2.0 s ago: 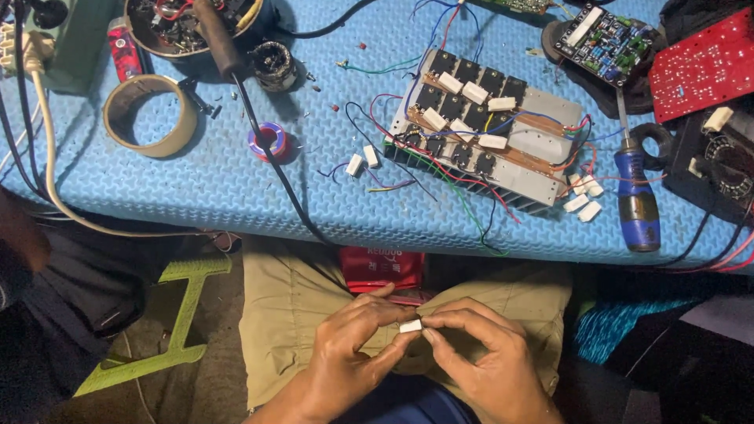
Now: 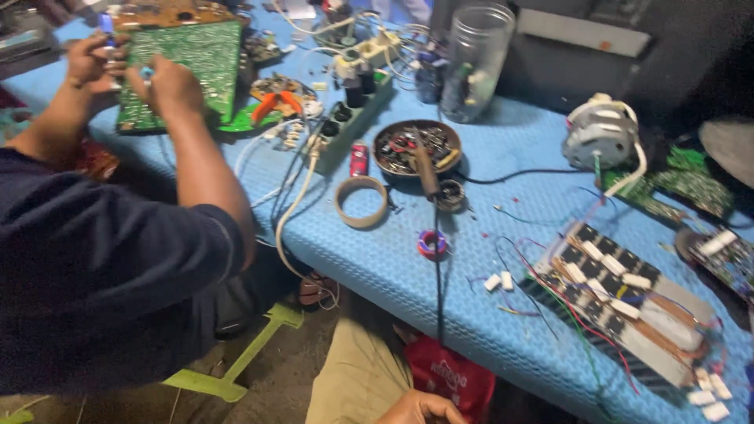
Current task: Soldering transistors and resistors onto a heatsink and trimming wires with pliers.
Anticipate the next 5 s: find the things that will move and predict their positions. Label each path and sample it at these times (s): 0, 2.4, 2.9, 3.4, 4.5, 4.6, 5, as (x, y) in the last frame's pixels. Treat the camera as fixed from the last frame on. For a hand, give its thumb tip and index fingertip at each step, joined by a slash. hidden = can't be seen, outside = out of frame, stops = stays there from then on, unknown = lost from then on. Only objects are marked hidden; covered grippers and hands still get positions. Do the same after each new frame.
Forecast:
white ceramic resistor bundle: hidden (330, 296) (372, 324) (484, 417) outside outside outside
orange-handled needle-nose pliers: (278, 100) hidden (494, 133) outside outside stops
left hand: (462, 423)/(482, 423) (328, 300)/(321, 283) (372, 333)/(359, 308) outside/(477, 394) outside outside outside

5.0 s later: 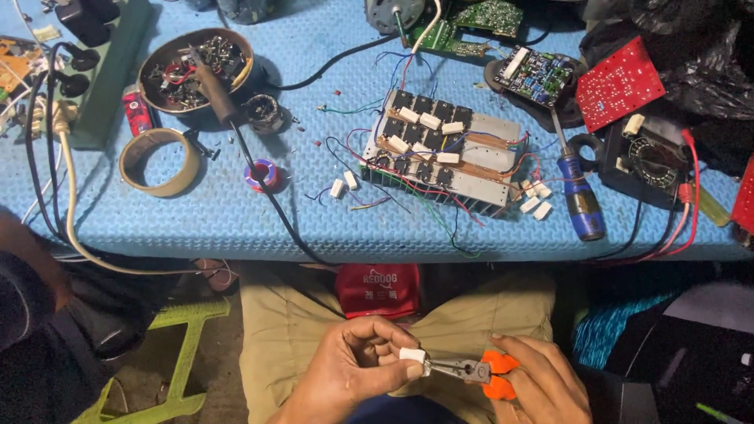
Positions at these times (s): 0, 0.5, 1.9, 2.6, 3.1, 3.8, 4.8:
white ceramic resistor bundle: (413, 357) (415, 366) (387, 351) (405, 356) (411, 358) (396, 352) (385, 368)
orange-handled needle-nose pliers: (487, 373) (487, 376) (459, 379) (465, 326) (449, 328) (456, 339) (480, 403)
left hand: (419, 368)/(413, 353) (419, 375)/(416, 362) (384, 379)/(381, 356) (408, 364)/(398, 360) (411, 368)/(405, 361) (398, 361)/(390, 350) (389, 382)/(384, 363)
right hand: (499, 363)/(493, 373) (508, 366)/(502, 381) (465, 411)/(435, 397) (434, 353)/(431, 354) (422, 358)/(417, 360) (432, 372)/(427, 365) outside

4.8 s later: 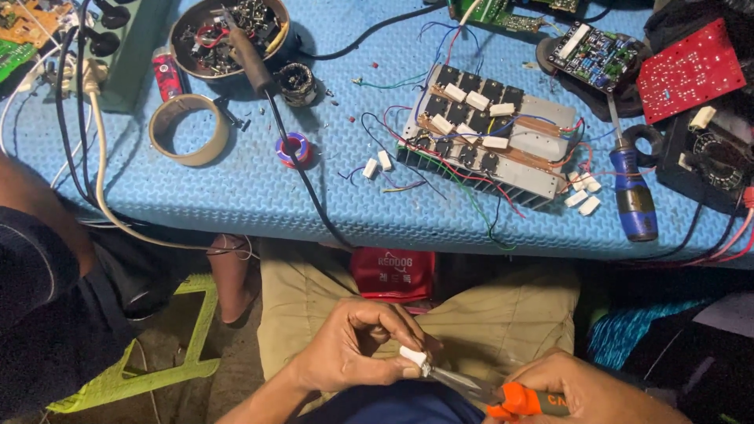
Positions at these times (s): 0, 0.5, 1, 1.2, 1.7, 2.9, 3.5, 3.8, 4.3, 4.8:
white ceramic resistor bundle: (413, 357) (409, 354) (408, 338) (408, 339) (416, 336) (416, 341) (419, 340) (422, 342) (423, 335) (425, 346)
orange-handled needle-nose pliers: (505, 398) (507, 391) (498, 383) (484, 382) (470, 378) (470, 376) (463, 380) (465, 383) (461, 378) (472, 377)
left hand: (418, 371)/(413, 352) (414, 366)/(411, 349) (407, 354)/(401, 340) (408, 353)/(402, 343) (417, 352)/(415, 344) (416, 361)/(408, 348) (418, 364)/(419, 350) (410, 381)/(418, 356) (406, 378)/(423, 348) (428, 355)/(417, 351)
right hand: (500, 421)/outside outside/(501, 417) (495, 414)/(483, 393) (464, 400)/(471, 380) (447, 394)/(456, 387) (470, 371)/(456, 398) (448, 386)/(446, 384) (458, 382)/(444, 385) (457, 368)/(445, 376) (468, 365)/(463, 382)

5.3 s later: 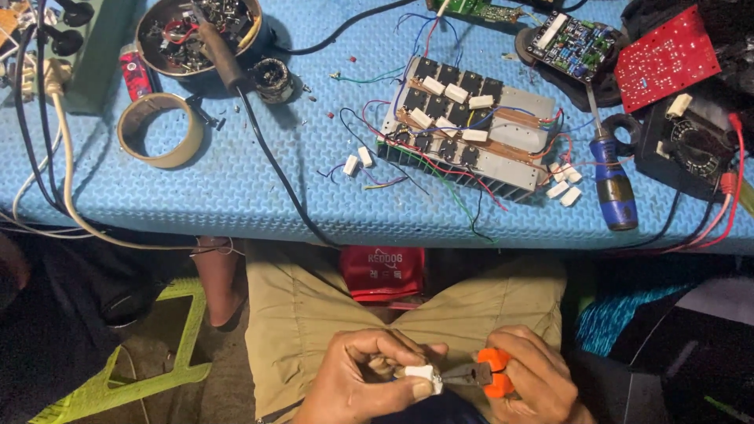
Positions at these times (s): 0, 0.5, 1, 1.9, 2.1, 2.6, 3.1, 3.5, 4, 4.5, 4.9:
white ceramic resistor bundle: (422, 375) (415, 351) (424, 354) (420, 373) (421, 390) (403, 346) (415, 359) (419, 361) (419, 363) (417, 367) (408, 355)
orange-handled needle-nose pliers: (485, 373) (493, 365) (475, 371) (486, 367) (491, 364) (484, 365) (468, 372) (467, 375) (467, 370) (475, 360) (488, 343)
left hand: (429, 386)/(418, 371) (419, 364)/(403, 353) (429, 358)/(415, 357) (428, 383)/(417, 369) (428, 397)/(425, 383) (404, 354)/(392, 348) (412, 382)/(414, 364) (411, 382)/(416, 367) (415, 380)/(417, 371) (425, 375)/(411, 364) (412, 363)/(403, 351)
right hand: (485, 351)/(501, 371) (484, 365)/(471, 367) (466, 362)/(483, 376) (490, 361)/(510, 365) (492, 355)/(516, 352) (466, 363)/(473, 345) (462, 376)/(457, 374) (460, 379)/(458, 378) (463, 355)/(468, 366) (459, 345)/(487, 357) (485, 325)/(487, 332)

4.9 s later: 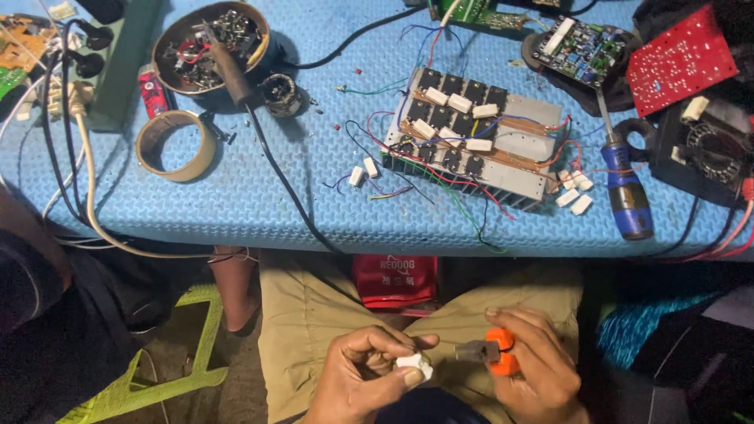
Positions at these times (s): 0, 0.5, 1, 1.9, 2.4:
white ceramic resistor bundle: (413, 364) (417, 356) (426, 360) (419, 327) (435, 328)
orange-handled needle-nose pliers: (496, 352) (478, 377) (476, 380) (496, 344) (487, 327)
left hand: (418, 372)/(409, 360) (418, 370)/(408, 365) (426, 387)/(422, 371) (420, 335)/(411, 321) (431, 341)/(424, 324)
right hand: (493, 334)/(495, 341) (466, 386)/(470, 364) (471, 370)/(476, 380) (462, 346)/(465, 337) (445, 340)/(448, 332)

